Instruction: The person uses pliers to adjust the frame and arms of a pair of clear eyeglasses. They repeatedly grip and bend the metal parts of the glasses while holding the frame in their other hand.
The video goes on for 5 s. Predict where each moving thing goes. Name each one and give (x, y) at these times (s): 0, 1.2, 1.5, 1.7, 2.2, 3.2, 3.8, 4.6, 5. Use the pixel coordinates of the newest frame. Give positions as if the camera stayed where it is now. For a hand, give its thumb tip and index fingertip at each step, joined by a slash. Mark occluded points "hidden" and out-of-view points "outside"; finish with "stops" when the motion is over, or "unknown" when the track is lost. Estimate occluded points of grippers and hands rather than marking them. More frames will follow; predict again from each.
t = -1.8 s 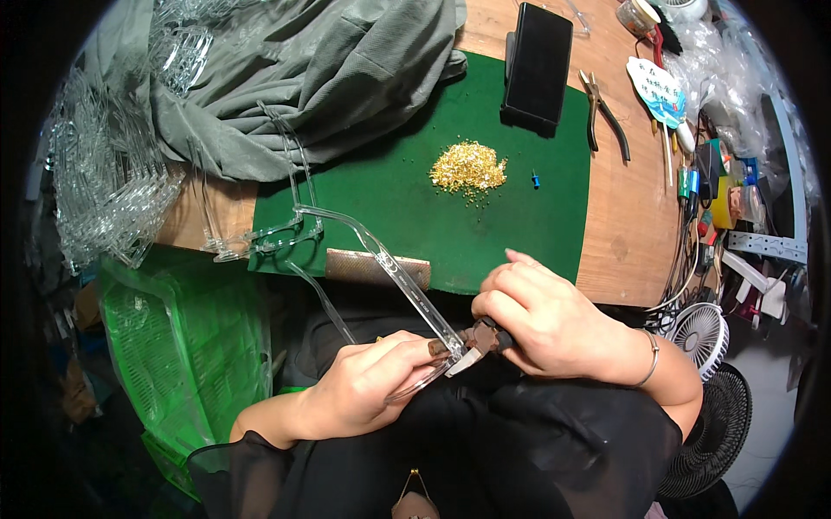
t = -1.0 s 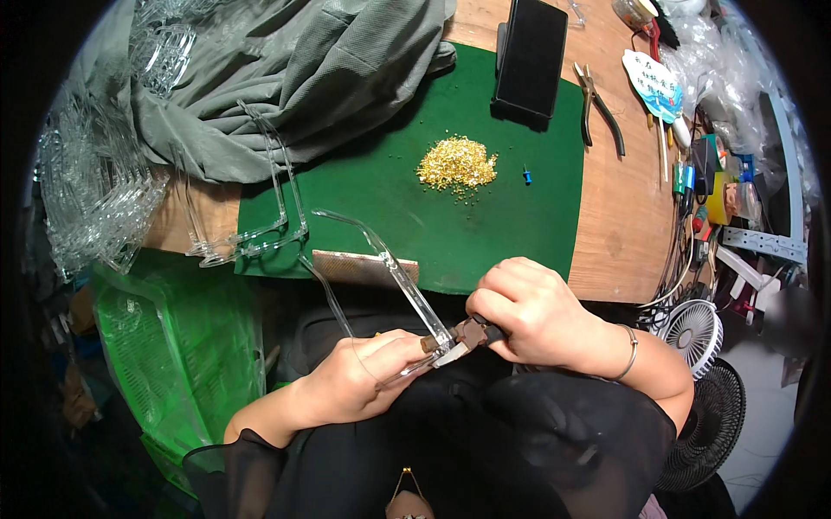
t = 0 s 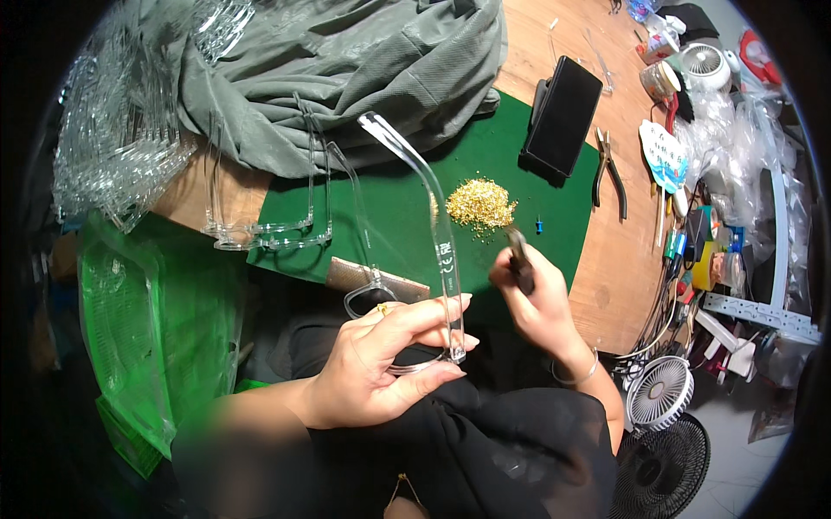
brown-jawed pliers with dark handles: (519, 261) (540, 385) (531, 400) (536, 397) (531, 400) (537, 401) (527, 398) (532, 401) (526, 405)
clear plastic eyeglass frame: (415, 305) (426, 324) stops
left hand: (450, 369)/(452, 293) (460, 394)/(470, 322) (459, 394)/(466, 320) (460, 395)/(467, 322) (457, 397)/(464, 323) (456, 400)/(466, 328) stops
right hand: (496, 280)/(498, 270) (465, 381)/(477, 363) (463, 379)/(474, 363) (463, 385)/(473, 364) stops

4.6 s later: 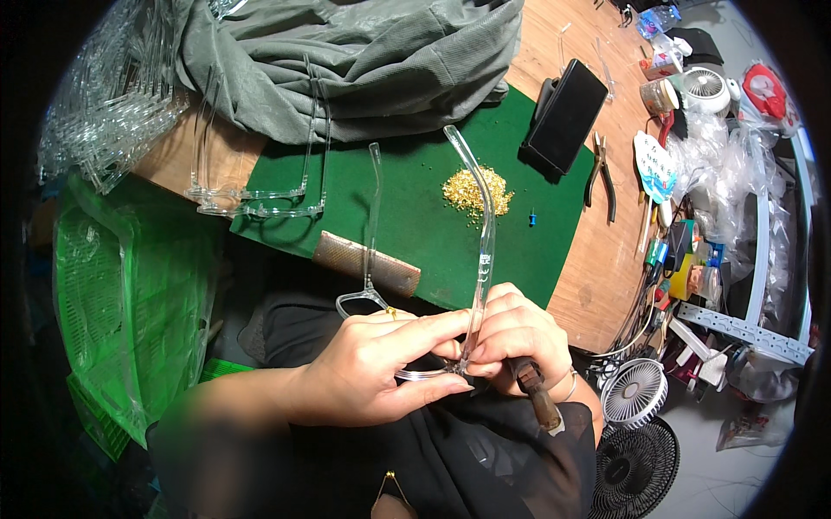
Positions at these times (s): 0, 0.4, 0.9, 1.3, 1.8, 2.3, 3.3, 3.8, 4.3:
brown-jawed pliers with dark handles: (535, 388) (529, 392) (542, 387) (537, 389) (541, 385) (540, 394) (538, 397) (523, 341) (469, 361)
right hand: (463, 374)/(475, 352) (466, 373)/(475, 352) (469, 374)/(477, 351) (469, 373)/(478, 353) (466, 374)/(475, 354) (464, 372)/(474, 351) (464, 375)/(470, 352) (482, 348)/(486, 320) (456, 383)/(478, 373)

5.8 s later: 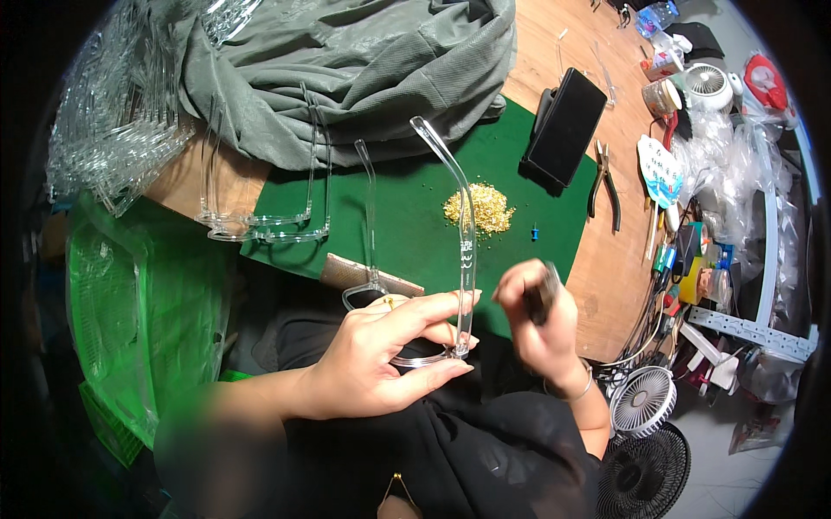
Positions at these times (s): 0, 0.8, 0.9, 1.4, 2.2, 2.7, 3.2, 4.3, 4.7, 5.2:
brown-jawed pliers with dark handles: (540, 295) (545, 391) (546, 391) (534, 392) (536, 397) (542, 399) (543, 404) (480, 371) (488, 369) (487, 364)
clear plastic eyeglass frame: (418, 298) (428, 321) (428, 322) (427, 324) (426, 325) (428, 326) (429, 328) (428, 330) (428, 324) (430, 319)
left hand: (454, 369)/(465, 295) (463, 393)/(474, 318) (463, 393)/(474, 319) (457, 395)/(472, 324) (458, 398)/(473, 328) (456, 400)/(472, 329) (457, 401)/(474, 332) (443, 393)/(464, 321) (439, 394)/(457, 312) (443, 381)/(460, 306)
right hand: (492, 303)/(502, 293) (470, 376)/(482, 360) (470, 376)/(482, 361) (460, 372)/(480, 360) (464, 378)/(479, 365) (467, 381)/(481, 367) (467, 384)/(480, 369) (464, 394)/(488, 385) (472, 399)/(472, 389) (472, 395)/(469, 394)

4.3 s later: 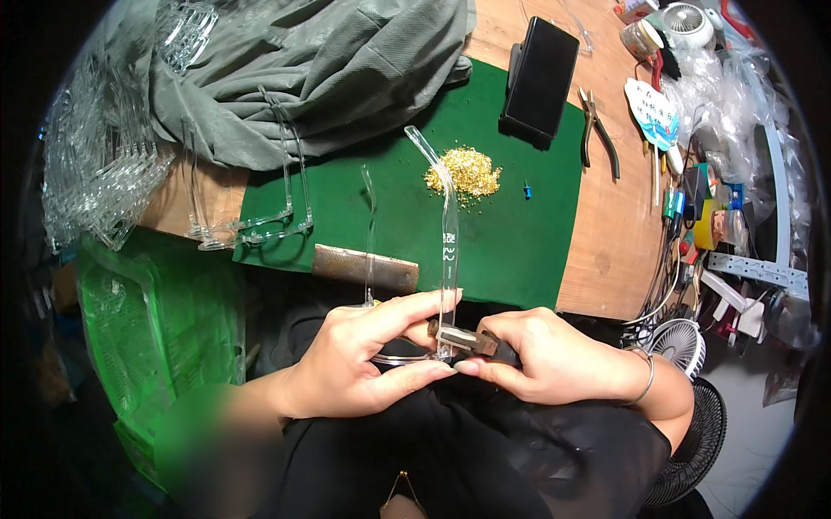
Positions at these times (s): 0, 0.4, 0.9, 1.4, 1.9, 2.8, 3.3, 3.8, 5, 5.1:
brown-jawed pliers with dark handles: (480, 343) (487, 339) (486, 334) (487, 330) (488, 321) (487, 243) (518, 230) (534, 265) (513, 295) (546, 300)
clear plastic eyeglass frame: (413, 305) (409, 298) (412, 293) (413, 287) (412, 276) (348, 258) (220, 351) (192, 331) (248, 217) (249, 223)
left hand: (440, 370)/(450, 289) (434, 372)/(440, 281) (437, 358)/(444, 274) (441, 353)/(449, 270) (434, 351)/(442, 255) (325, 317)/(354, 283) (155, 373)/(178, 358) (156, 286)/(178, 282) (314, 215)/(295, 177) (314, 204)/(284, 154)
right hand: (465, 369)/(493, 357) (469, 374)/(476, 363) (472, 369)/(473, 369) (473, 368)/(478, 361) (479, 355)/(483, 330) (469, 260)/(471, 248) (485, 251)/(485, 244) (494, 265)/(501, 262) (483, 278)/(494, 275) (506, 274)/(513, 275)

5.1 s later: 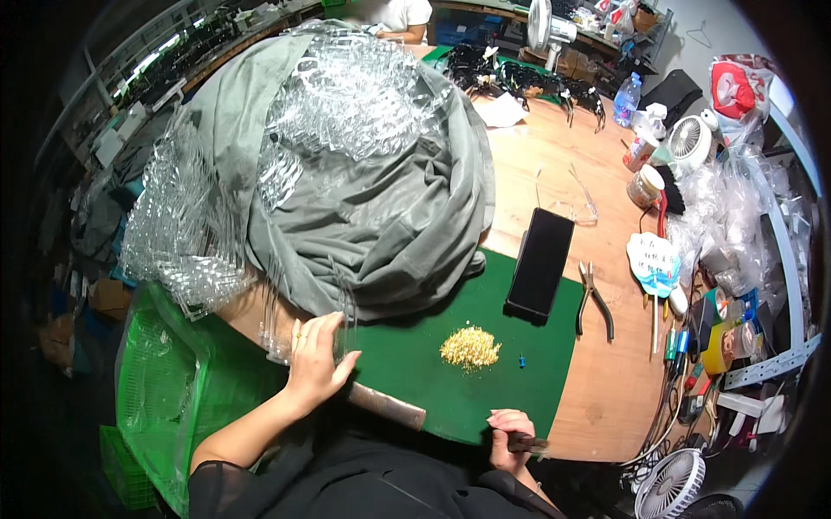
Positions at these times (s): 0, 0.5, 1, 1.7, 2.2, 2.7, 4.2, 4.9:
brown-jawed pliers with dark handles: (523, 444) (493, 446) (495, 444) (494, 433) (475, 396) (510, 373) (468, 477) (473, 472)
clear plastic eyeglass frame: hidden (353, 137) (379, 162) (339, 239) (387, 401) (365, 411) (380, 429) (386, 432)
left hand: (354, 351)/(339, 313) (366, 161)/(360, 138) (367, 181)/(368, 175) (322, 221)/(313, 234) (357, 461)/(368, 387) (384, 477)/(398, 417) (412, 486)/(429, 419) (409, 492)/(433, 425)
right hand: (491, 423)/(497, 424) (476, 421)/(482, 419) (479, 416)/(485, 414) (482, 430)/(488, 410) (480, 404)/(481, 384) (502, 392)/(504, 374) (414, 464)/(422, 452) (416, 468)/(425, 457)

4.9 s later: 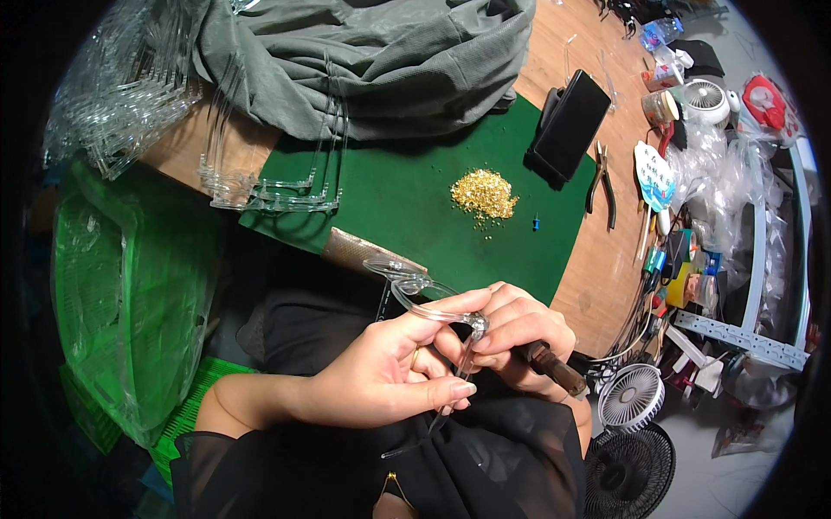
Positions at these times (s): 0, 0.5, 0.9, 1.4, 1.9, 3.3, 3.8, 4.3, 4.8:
brown-jawed pliers with dark handles: (551, 366) (489, 362) (483, 362) (488, 354) (483, 358) (500, 240) (550, 275) (560, 357) (556, 364)
clear plastic eyeglass frame: (431, 309) (428, 304) (420, 305) (423, 301) (425, 305) (380, 256) (428, 291) (436, 307) (434, 313)
left hand: (454, 396)/(474, 295) (452, 384)/(460, 282) (448, 379)/(453, 283) (455, 371)/(459, 275) (451, 377)/(460, 283) (431, 364)/(446, 283) (462, 361)/(464, 265) (466, 384)/(480, 293) (465, 392)/(485, 300)
right hand: (464, 361)/(480, 344) (468, 387)/(464, 383) (464, 384)/(470, 381) (464, 376)/(468, 374) (464, 382)/(469, 375) (493, 247)/(500, 238) (494, 282)/(505, 274) (483, 354)/(491, 335) (478, 362)/(489, 342)

